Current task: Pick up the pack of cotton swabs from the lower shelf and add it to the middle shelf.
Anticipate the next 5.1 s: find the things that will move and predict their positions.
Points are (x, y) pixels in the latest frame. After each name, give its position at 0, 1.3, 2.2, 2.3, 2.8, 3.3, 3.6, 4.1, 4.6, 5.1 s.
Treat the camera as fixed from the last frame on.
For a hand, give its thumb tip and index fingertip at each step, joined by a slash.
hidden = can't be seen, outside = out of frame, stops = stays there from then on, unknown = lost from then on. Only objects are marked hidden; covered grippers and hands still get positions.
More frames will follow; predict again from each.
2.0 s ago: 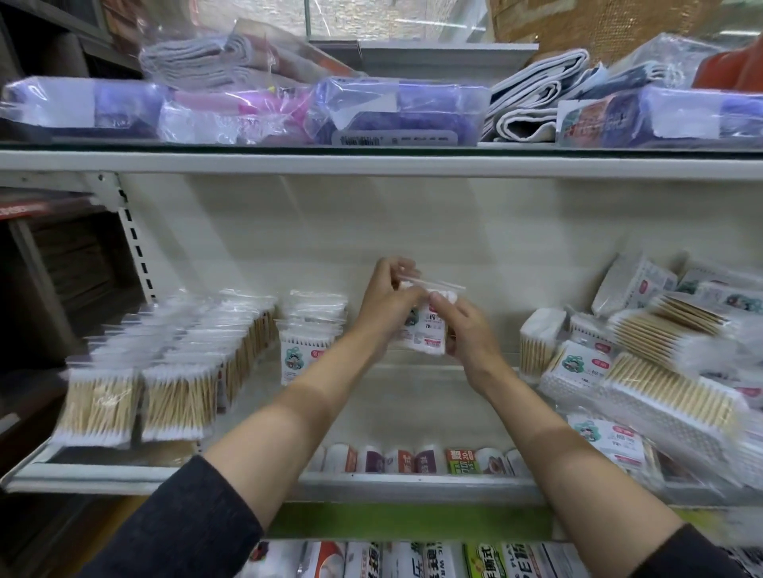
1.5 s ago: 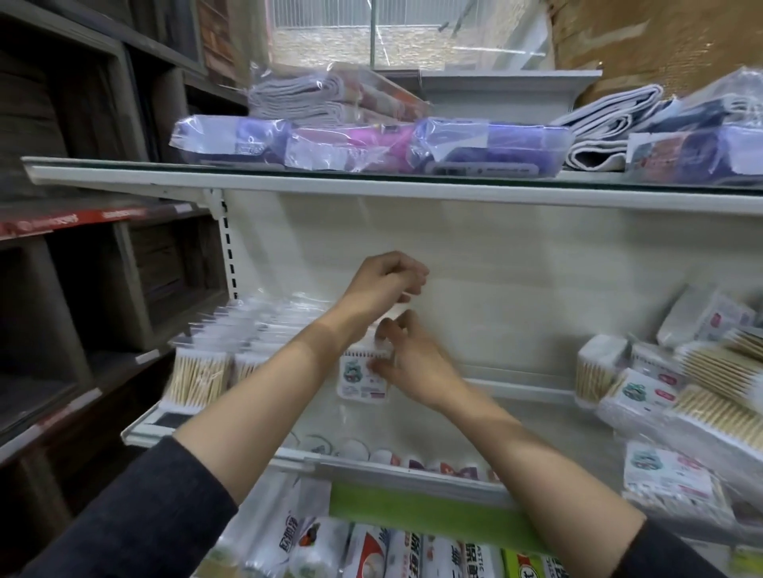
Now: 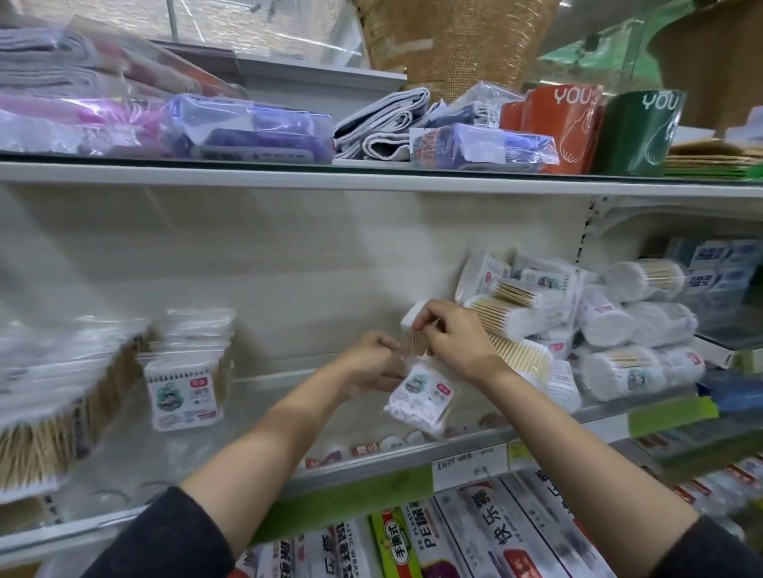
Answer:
small bag of cotton swabs: (422, 396) (338, 335) (350, 335) (351, 333) (340, 328) (342, 328) (344, 329) (334, 331) (350, 345) (267, 347)
left hand: (402, 370)/(401, 347) (324, 314)/(322, 312) (328, 319)/(327, 319) (333, 316)/(333, 320) (321, 311)/(336, 318) (317, 309)/(339, 317) (322, 304)/(339, 310) (312, 308)/(323, 319) (335, 312)/(338, 318) (274, 274)/(276, 265)
right hand: (429, 329)/(413, 329) (354, 328)/(361, 308) (361, 326)/(369, 339) (355, 325)/(365, 337) (354, 328)/(357, 335) (358, 328)/(359, 346) (359, 327)/(361, 346) (351, 328)/(361, 338) (337, 344)/(345, 340) (280, 334)/(289, 325)

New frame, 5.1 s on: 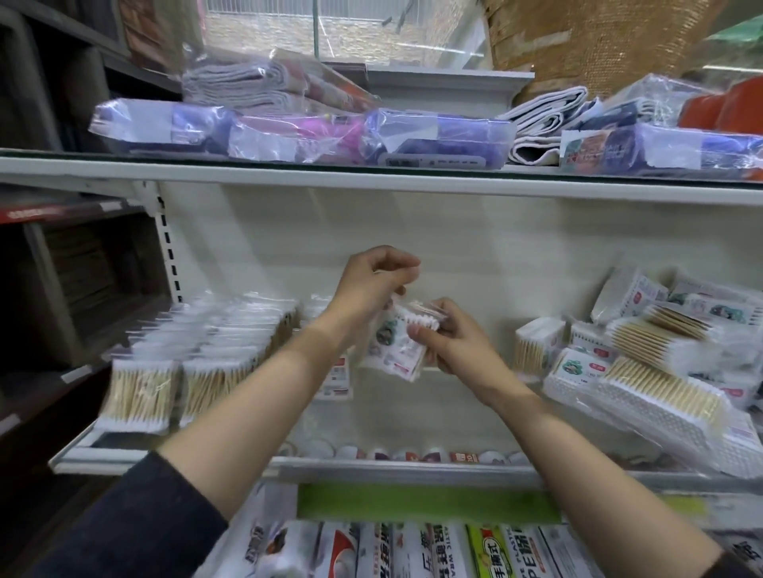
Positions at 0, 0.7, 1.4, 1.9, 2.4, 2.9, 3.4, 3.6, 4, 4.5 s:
small bag of cotton swabs: (402, 340) (325, 379) stops
small bag of cotton swabs: (688, 323) (688, 323) (688, 323) (690, 321) (638, 314) (555, 314) (495, 300) (490, 304) (488, 313) (489, 321)
left hand: (415, 273)/(419, 264) (392, 302)/(399, 294) (579, 318)/(587, 311) (671, 308)/(662, 286) (612, 275)/(604, 286) (543, 311)/(545, 318) (486, 303)/(481, 304) (472, 304)/(479, 307) (469, 314)/(479, 316) (462, 325)/(475, 321)
right hand: (412, 330)/(420, 322) (341, 357)/(358, 320) (575, 337)/(592, 325) (703, 338)/(703, 315) (678, 314)/(665, 307) (576, 303)/(579, 284) (506, 308)/(505, 311) (501, 310)/(498, 318) (500, 321)/(495, 328) (509, 332)/(494, 338)

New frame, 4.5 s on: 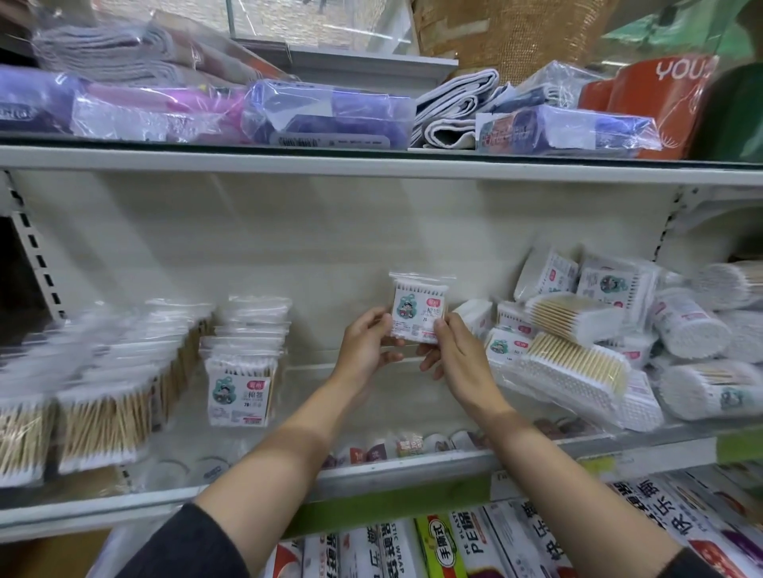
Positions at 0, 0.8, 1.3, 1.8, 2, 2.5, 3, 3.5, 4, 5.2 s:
small bag of cotton swabs: (418, 309) (420, 314) (408, 317) (407, 318) (408, 318) (408, 316) (389, 308) (239, 358) (226, 405) (217, 407)
left hand: (392, 316)/(404, 310) (394, 321)/(394, 322) (391, 319)/(404, 318) (379, 320)/(402, 321) (381, 320)/(403, 322) (393, 314)/(402, 314) (387, 298)/(376, 270) (241, 346)/(227, 320) (252, 363)/(248, 317) (593, 266)/(600, 275)
right hand: (438, 319)/(424, 326) (433, 318)/(436, 335) (427, 329)/(425, 327) (426, 326)/(428, 351) (426, 326)/(428, 350) (429, 326)/(426, 342) (379, 326)/(375, 317) (261, 328)/(266, 327) (250, 361)/(263, 334) (622, 274)/(614, 275)

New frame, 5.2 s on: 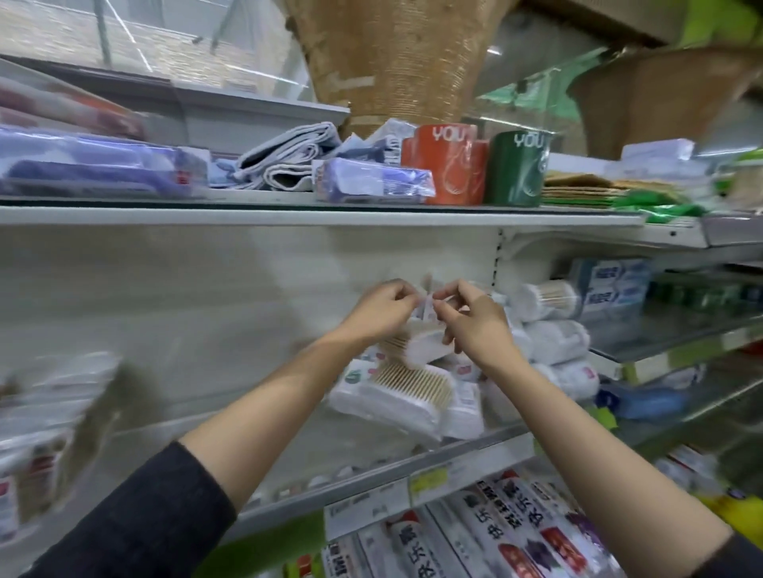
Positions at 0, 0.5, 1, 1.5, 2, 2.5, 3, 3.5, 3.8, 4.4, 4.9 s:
small bag of cotton swabs: hidden (451, 309) (383, 283) (289, 322) (231, 347) (235, 362) (235, 367) stops
left hand: (418, 295)/(423, 302) (446, 286)/(436, 282) (351, 263)/(355, 260) (273, 310)/(279, 311) (213, 365)/(211, 359) (208, 363)/(213, 372) stops
right hand: (438, 300)/(433, 301) (468, 312)/(454, 302) (407, 286)/(396, 272) (312, 314)/(305, 291) (242, 351)/(252, 359) (262, 357)/(251, 375) (268, 362)/(253, 389) (271, 362)/(259, 386) (273, 363)/(261, 390) (270, 364)/(255, 391) (266, 364)/(250, 387)

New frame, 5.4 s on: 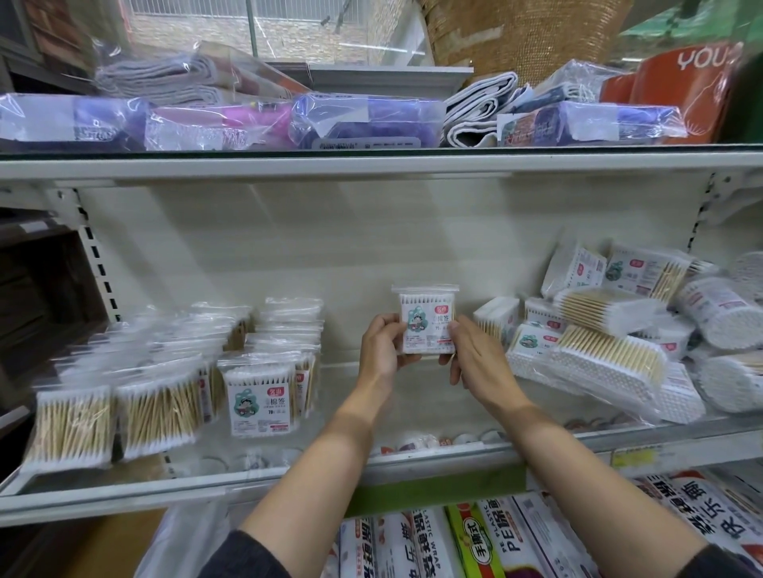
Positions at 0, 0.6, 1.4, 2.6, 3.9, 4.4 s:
small bag of cotton swabs: (427, 321) (430, 329) (419, 310) (421, 325) (412, 327) (268, 386)
left hand: (401, 326)/(408, 321) (410, 319)/(403, 322) (432, 328)/(409, 306) (395, 332)/(402, 316) (406, 300)/(398, 311) (265, 342)/(271, 353)
right hand: (453, 319)/(439, 339) (457, 311)/(443, 361) (436, 326)/(428, 324) (436, 342)/(444, 331) (415, 329)/(390, 333) (258, 396)/(290, 376)

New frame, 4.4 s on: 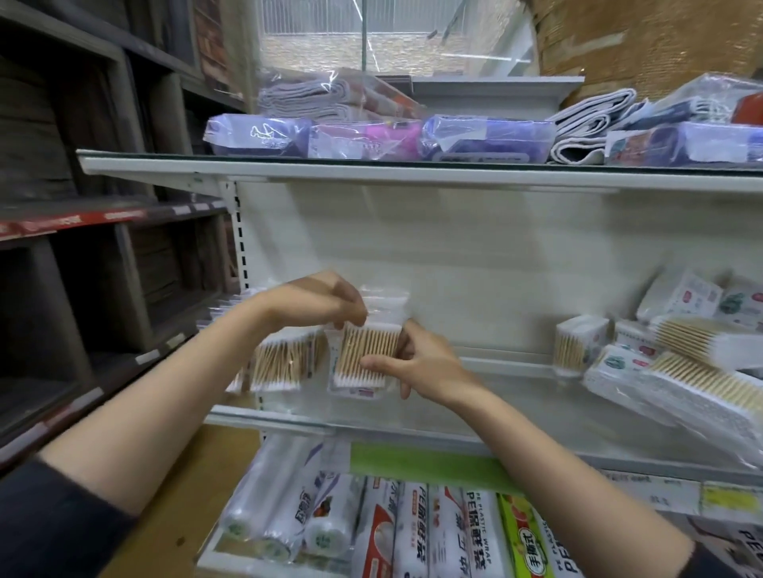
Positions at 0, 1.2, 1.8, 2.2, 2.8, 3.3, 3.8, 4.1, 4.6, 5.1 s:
small bag of cotton swabs: (365, 354) (351, 376) stops
wide pack of cotton swabs: (579, 344) hidden (541, 329) (516, 311) (534, 303) (543, 300) (527, 305) (508, 313) (507, 315) (504, 308)
left hand: (368, 317)/(371, 327) (521, 333)/(520, 325) (543, 323)/(534, 328) (493, 302)/(495, 297) (498, 294)/(509, 293) (507, 308)/(494, 296) (533, 298)/(512, 307) (483, 292)/(526, 312) (481, 301)/(525, 314) (470, 311)/(504, 312)
right hand: (357, 359)/(383, 349) (557, 310)/(549, 307) (570, 308)/(578, 300) (546, 312)/(539, 316) (574, 304)/(559, 312) (581, 302)/(571, 306) (561, 306)/(540, 295) (559, 309)/(531, 308) (557, 308)/(530, 305) (551, 311)/(533, 318)

